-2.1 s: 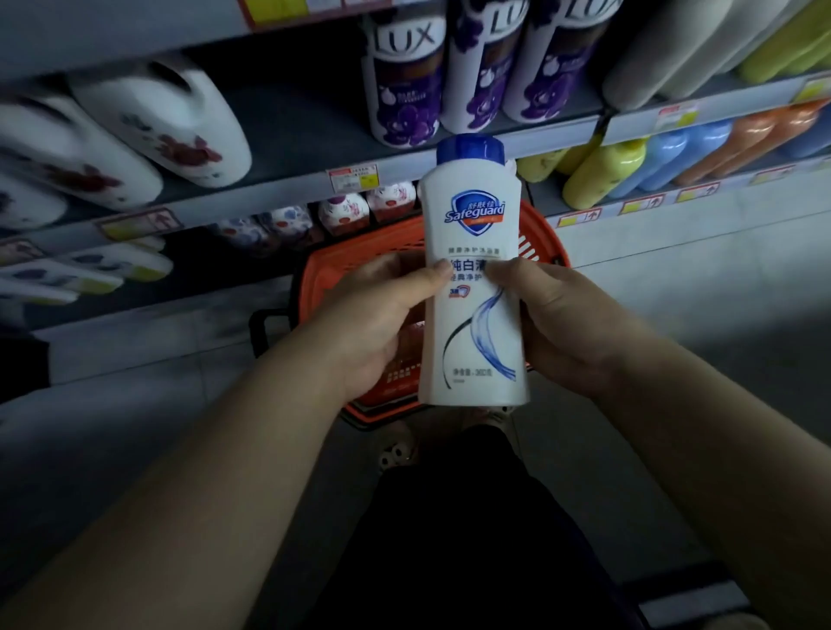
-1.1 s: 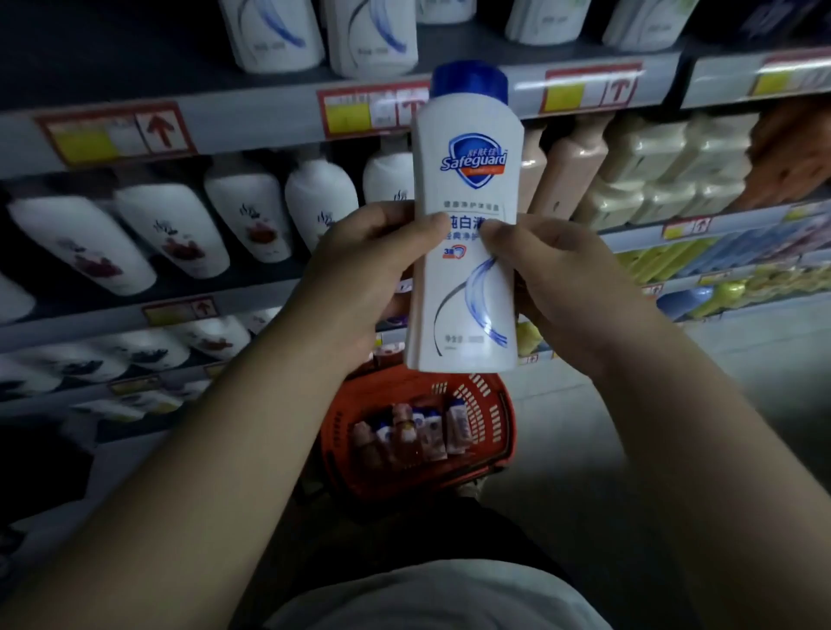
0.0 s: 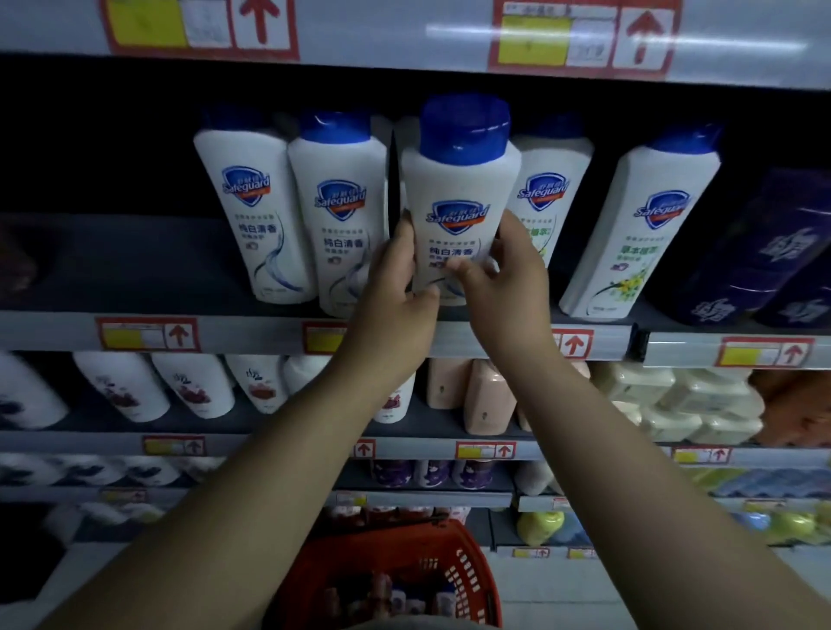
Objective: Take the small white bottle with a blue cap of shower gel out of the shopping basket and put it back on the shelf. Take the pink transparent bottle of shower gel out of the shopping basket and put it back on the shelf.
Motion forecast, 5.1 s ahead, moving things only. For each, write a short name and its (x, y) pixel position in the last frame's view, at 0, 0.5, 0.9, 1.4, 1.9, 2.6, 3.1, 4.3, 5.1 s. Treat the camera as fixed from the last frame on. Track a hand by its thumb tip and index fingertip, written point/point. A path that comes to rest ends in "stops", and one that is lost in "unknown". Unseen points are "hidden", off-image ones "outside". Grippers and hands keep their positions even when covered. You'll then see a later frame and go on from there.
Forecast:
large white Safeguard bottle with blue cap: (456, 208) (446, 204) (445, 209) (438, 216) stops
pink transparent pump bottle: (380, 596) (380, 596) (380, 596) (380, 596) (380, 596) (380, 596) (380, 596) (366, 607) outside
left hand: (432, 287)/(422, 198) (435, 291)/(418, 218) (417, 306)/(414, 232) (334, 317)/(347, 255) (285, 460)/(301, 440) (351, 509)/(359, 484) (378, 569)/(380, 553) (363, 602)/(362, 588) outside
right hand: (454, 261)/(460, 216) (445, 248)/(447, 224) (441, 271)/(449, 255) (378, 303)/(406, 268) (339, 465)/(361, 429) (405, 539)/(411, 526) (416, 587)/(415, 580) (366, 600)/(362, 606) outside

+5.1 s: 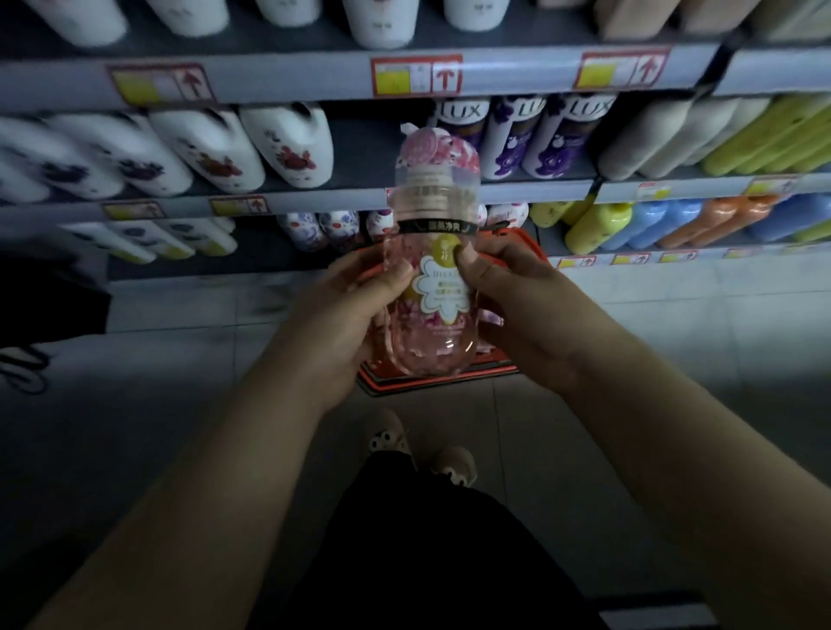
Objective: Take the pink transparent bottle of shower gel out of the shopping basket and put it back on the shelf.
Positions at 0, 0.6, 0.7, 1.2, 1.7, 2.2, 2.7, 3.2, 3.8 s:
left hand: (417, 269)/(418, 245) outside unknown
right hand: (453, 248)/(449, 244) outside/(557, 1) unknown

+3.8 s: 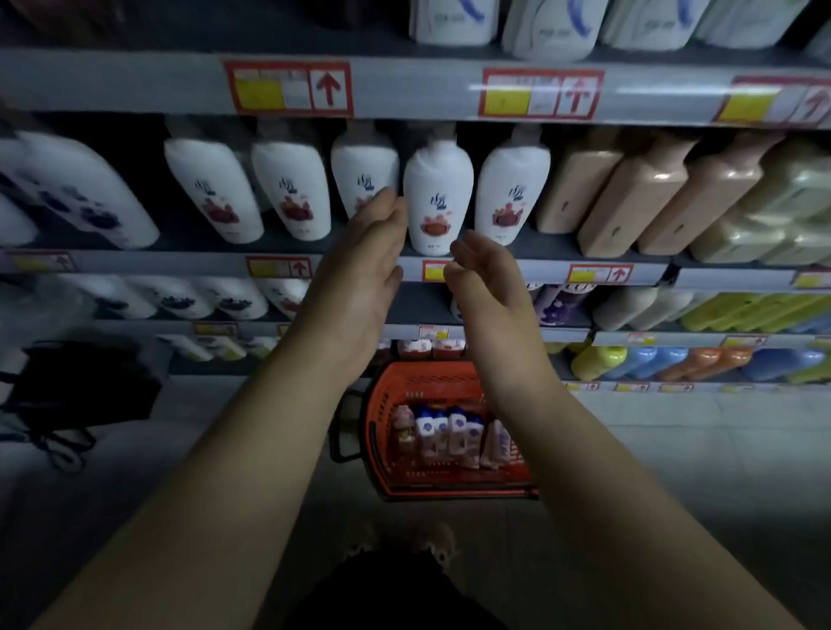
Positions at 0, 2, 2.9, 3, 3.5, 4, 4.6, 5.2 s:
pink transparent pump bottle: (404, 431) (422, 425) (420, 372) (420, 365) (351, 252) (212, 5) outside outside
right hand: (448, 264)/(458, 225) (422, 419)/(426, 420) (432, 372)/(421, 381) (435, 366)/(425, 376) (348, 256)/(352, 272) (136, 42)/(211, 17) outside outside

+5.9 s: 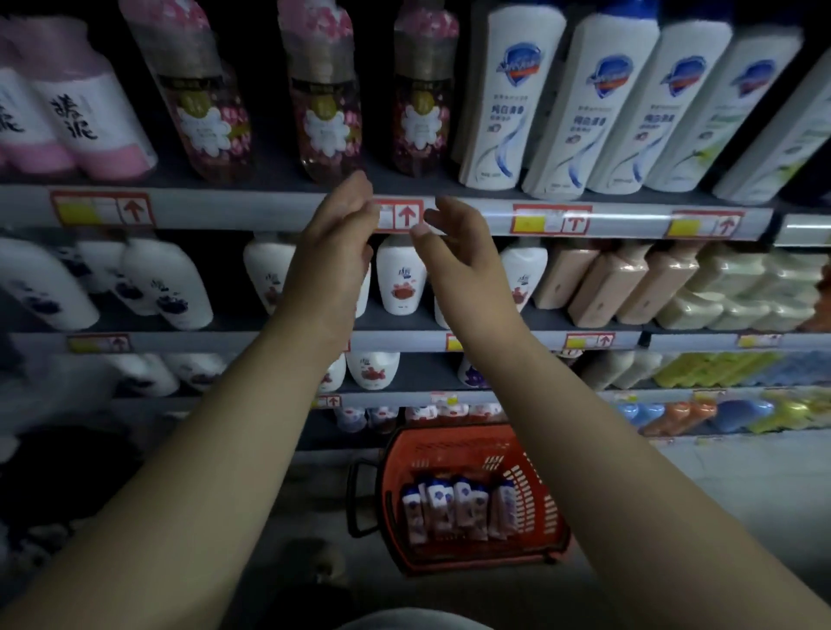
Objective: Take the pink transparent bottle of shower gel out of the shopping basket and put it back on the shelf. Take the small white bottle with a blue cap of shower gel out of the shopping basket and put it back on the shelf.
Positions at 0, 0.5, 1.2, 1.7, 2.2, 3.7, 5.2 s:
small white blue-capped bottle with purple print: (439, 507) (439, 507) (439, 507) (439, 507) (435, 503) (393, 479) outside
left hand: (368, 207)/(367, 167) (445, 361)/(448, 335) (435, 434)/(438, 431) (438, 468)/(436, 473) (432, 501)/(434, 507) (387, 487)/(388, 465) outside
right hand: (415, 221)/(431, 192) (478, 380)/(485, 358) (450, 451)/(455, 444) (452, 477)/(452, 480) (439, 503)/(437, 505) (395, 486)/(390, 473) outside

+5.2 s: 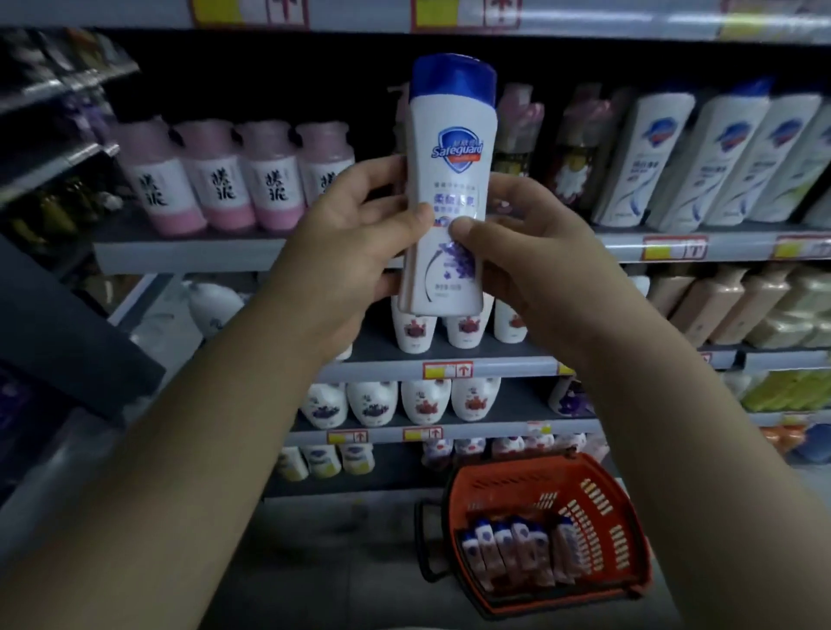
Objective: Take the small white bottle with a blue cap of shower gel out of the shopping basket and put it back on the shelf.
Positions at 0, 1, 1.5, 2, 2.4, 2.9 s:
small white blue-capped bottle with purple print: (448, 186) outside outside outside outside outside
left hand: (429, 210)/(427, 161) outside outside outside outside (375, 104)/(379, 69)
right hand: (454, 224)/(454, 188) outside outside outside outside (402, 120)/(414, 98)

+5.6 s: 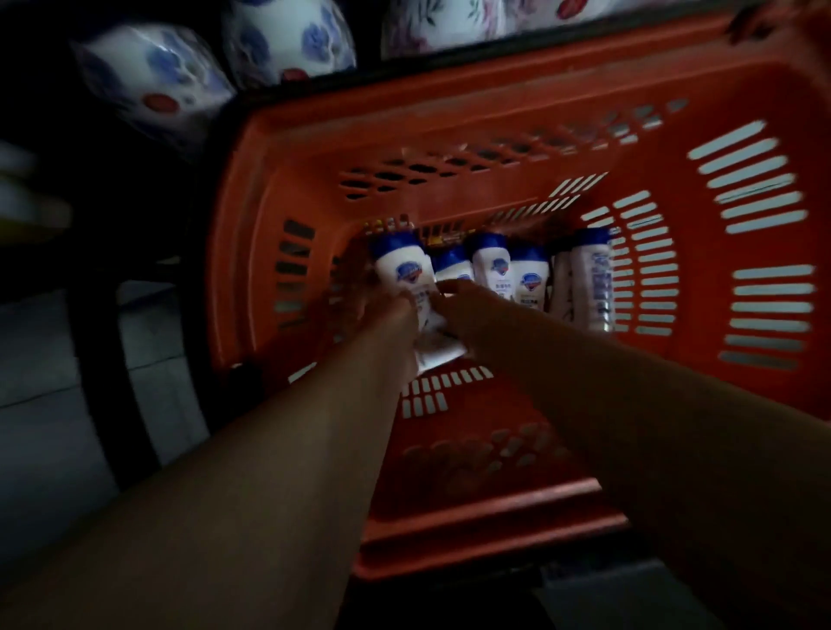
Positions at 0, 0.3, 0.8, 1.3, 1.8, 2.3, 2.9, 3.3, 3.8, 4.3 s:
left hand: (408, 286)/(409, 291) (402, 273)/(414, 267) unknown
right hand: (427, 296)/(417, 298) (415, 296)/(395, 303) unknown

